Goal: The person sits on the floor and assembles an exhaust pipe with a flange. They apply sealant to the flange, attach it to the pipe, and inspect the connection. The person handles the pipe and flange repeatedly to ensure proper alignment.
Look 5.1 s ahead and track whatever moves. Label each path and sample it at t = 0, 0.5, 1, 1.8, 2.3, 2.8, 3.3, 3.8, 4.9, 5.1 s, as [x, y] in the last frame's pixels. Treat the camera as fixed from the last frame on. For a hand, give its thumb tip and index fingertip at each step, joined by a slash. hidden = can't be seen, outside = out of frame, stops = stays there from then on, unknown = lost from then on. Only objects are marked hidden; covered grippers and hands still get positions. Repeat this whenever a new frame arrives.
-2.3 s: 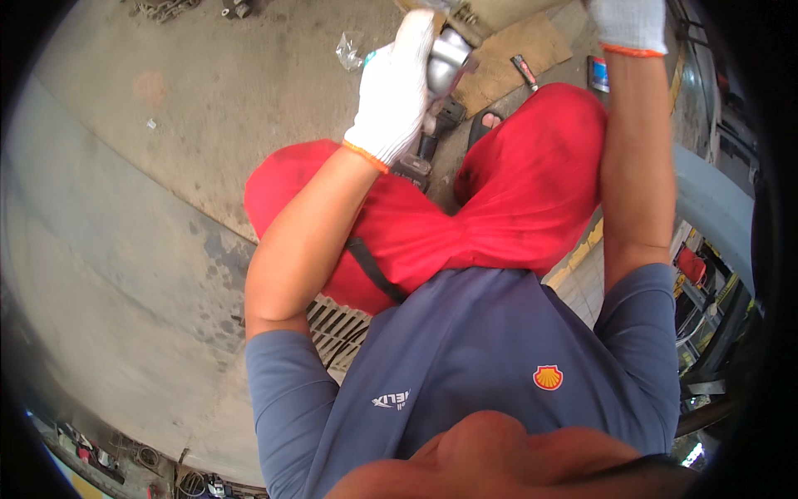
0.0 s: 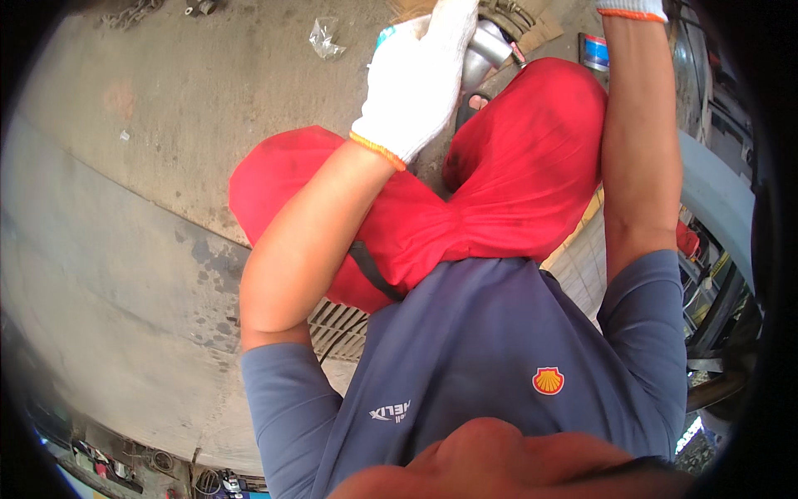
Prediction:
bent beige metal pipe with hose: [511, 12] outside outside outside [475, 16] [440, 106] [534, 67] [533, 66] [550, 60] [530, 32]
silver aluminium flange housing: [481, 52] [463, 33] [427, 60] [381, 18] [378, 95] [391, 138] [412, 157] [407, 153] [433, 154] [423, 122]
left hand: [478, 28]/[483, 23] outside/[466, 30] outside/[462, 61] [419, 42]/outside [432, 133]/[360, 66] [404, 163]/[365, 73] [436, 176]/[396, 121] [449, 182]/[397, 127] [467, 169]/[415, 108] [453, 130]/[391, 78]

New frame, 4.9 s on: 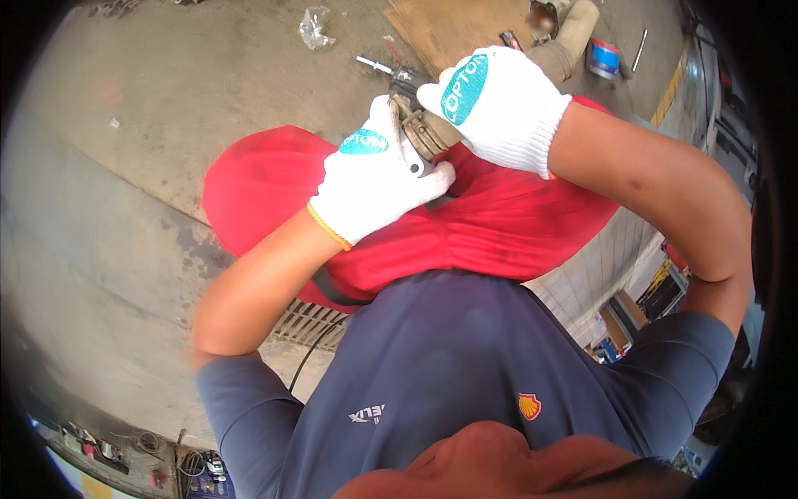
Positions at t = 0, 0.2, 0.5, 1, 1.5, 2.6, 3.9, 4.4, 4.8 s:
bent beige metal pipe with hose: [546, 65] [526, 35] [569, 27] [603, 7] outside outside outside outside outside
silver aluminium flange housing: [413, 157] [404, 124] [402, 117] [364, 48] [317, 31] [295, 40] [299, 1] [309, 30] [345, 51]
left hand: [447, 175]/[398, 109] [435, 134]/[374, 76] [421, 127]/[385, 58] [401, 101]/[354, 42] [326, 60]/[279, 32] [311, 68]/[317, 34] [314, 32]/outside [329, 61]/[296, 4] [369, 85]/[338, 43]
right hand: [460, 110]/[445, 102] [439, 91]/[418, 72] [449, 116]/[438, 74] [469, 37]/[446, 12] unknown

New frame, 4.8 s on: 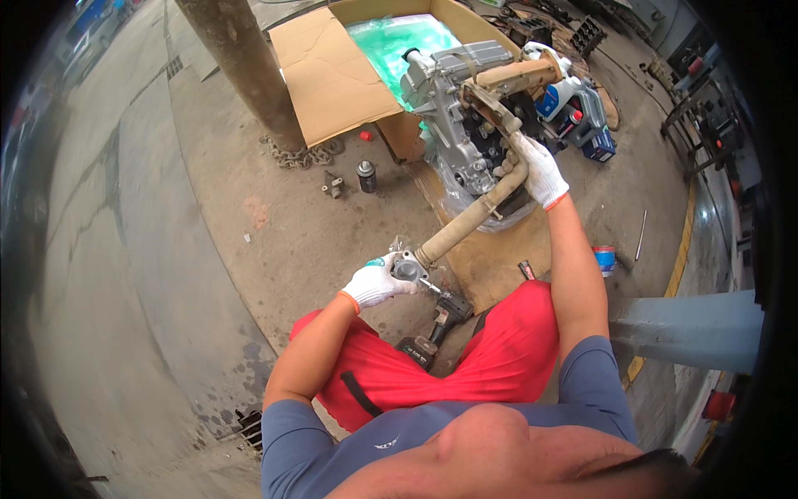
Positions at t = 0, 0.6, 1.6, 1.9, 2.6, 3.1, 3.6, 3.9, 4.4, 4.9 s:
bent beige metal pipe with hose: [485, 206] [479, 201] [480, 202] [477, 195] [480, 190] [466, 203] [450, 204] [420, 179] [313, 178] [304, 180]
silver aluminium flange housing: [407, 268] [407, 266] [410, 262] [405, 257] [399, 251] [409, 293] [402, 303] [403, 285] [395, 245] [395, 243]
left hand: [415, 290]/[404, 263] [415, 288]/[400, 254] [416, 286]/[402, 254] [413, 280]/[397, 246] [405, 261]/[393, 234] [425, 274]/[420, 253] [427, 281]/[420, 258] [415, 254]/[408, 239] [367, 215]/[371, 215] [367, 217]/[368, 211]
right hand: [516, 133]/[507, 140] [507, 126]/[503, 138] [508, 128]/[503, 133] [509, 124]/[503, 130] [514, 120]/[507, 121] [492, 132]/[475, 127] [468, 139]/[453, 128] [450, 151]/[448, 143] [416, 245]/[421, 225] [415, 256]/[417, 237]

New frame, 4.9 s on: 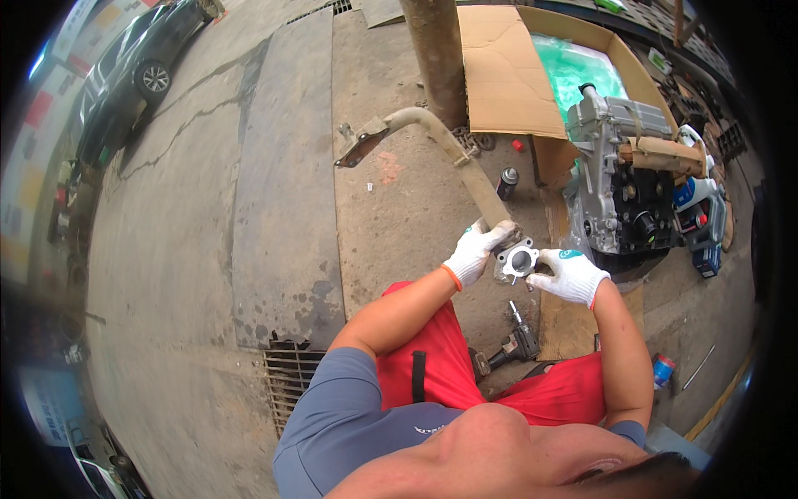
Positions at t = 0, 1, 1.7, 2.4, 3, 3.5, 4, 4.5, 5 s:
silver aluminium flange housing: [519, 259] [524, 263] [523, 262] [523, 265] [524, 265] [517, 284] [494, 333] [494, 341] [493, 335]
left hand: [506, 223]/[507, 218] [515, 232]/[513, 223] [515, 230]/[512, 224] [513, 230]/[513, 225] [515, 233]/[514, 227] [520, 251]/[516, 244] [520, 317]/[514, 295] [520, 326]/[511, 306] [525, 320]/[514, 302]
right hand: [531, 281]/[539, 264] [534, 278]/[543, 262] [534, 278]/[542, 259] [534, 279]/[542, 260] [532, 280]/[541, 261] [563, 226]/[569, 212] [577, 204]/[604, 173] [594, 199]/[601, 181] [602, 197]/[609, 202]

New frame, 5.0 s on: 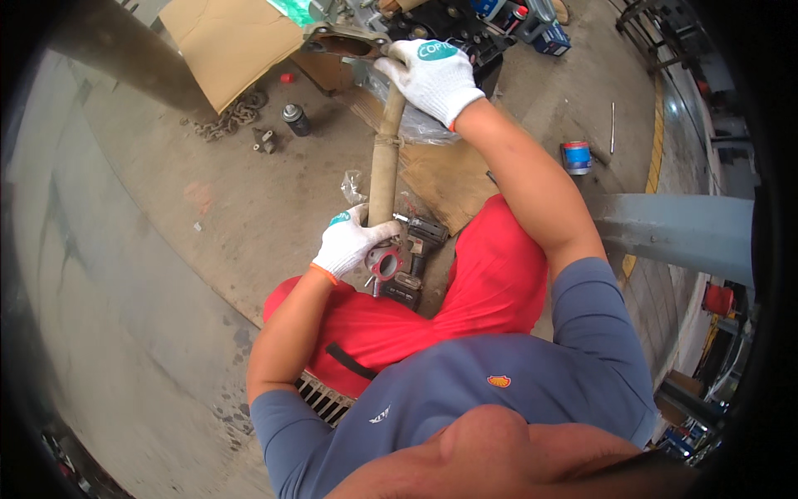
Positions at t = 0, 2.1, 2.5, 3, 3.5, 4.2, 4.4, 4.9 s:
silver aluminium flange housing: [384, 263] [371, 376] hidden outside hidden hidden hidden hidden
red and black utility knife: [491, 178] [627, 182] outside hidden hidden hidden hidden hidden
left hand: [399, 229]/[380, 217] [325, 379]/[276, 346] unknown
right hand: [380, 62]/[396, 60] [618, 199]/[613, 200] unknown

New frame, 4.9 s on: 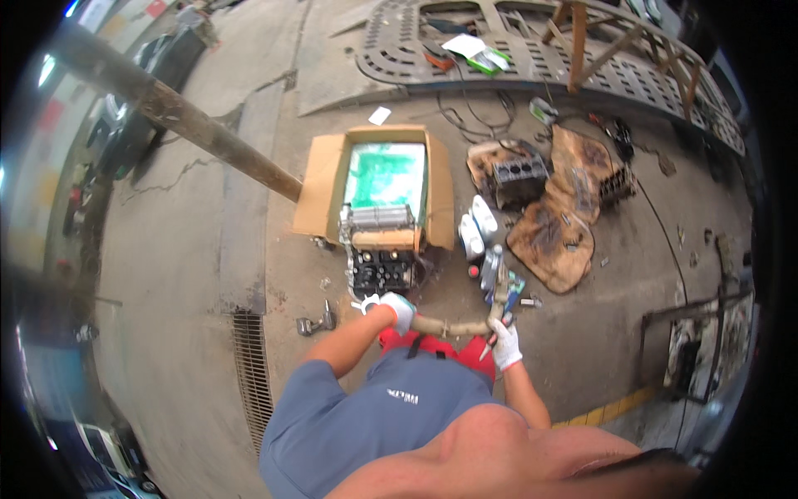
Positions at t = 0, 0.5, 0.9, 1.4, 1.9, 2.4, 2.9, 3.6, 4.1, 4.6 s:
bent beige metal pipe with hose: [449, 328] [471, 327] [448, 302] [437, 300] [452, 314] [432, 336] [388, 349] [415, 341] [427, 334] [423, 327]
silver aluminium flange housing: [372, 306] [391, 322] [383, 299] [361, 316] [381, 332] [382, 370] [351, 394] [370, 387] [378, 370] [363, 358]
red and black utility knife: [495, 336] [505, 329] [493, 300] [468, 301] [487, 298] [455, 313] [401, 330] [436, 311] [532, 285] [552, 307]
left hand: [399, 334]/[403, 323] [458, 339]/[452, 324] [442, 308]/[451, 318] [420, 294]/[440, 291] [432, 311]/[450, 311] [421, 338]/[437, 330] [375, 357]/[387, 346] [404, 348]/[416, 341] [414, 337]/[424, 333] [408, 334]/[417, 329]
right hand: [492, 321]/[496, 322] [499, 306]/[500, 309] [483, 278]/[486, 280] [452, 281]/[456, 276] [473, 290]/[471, 285] [440, 307]/[441, 305] [385, 328]/[386, 322] [423, 312]/[428, 311] [519, 280]/[521, 281] [543, 302]/[545, 301]

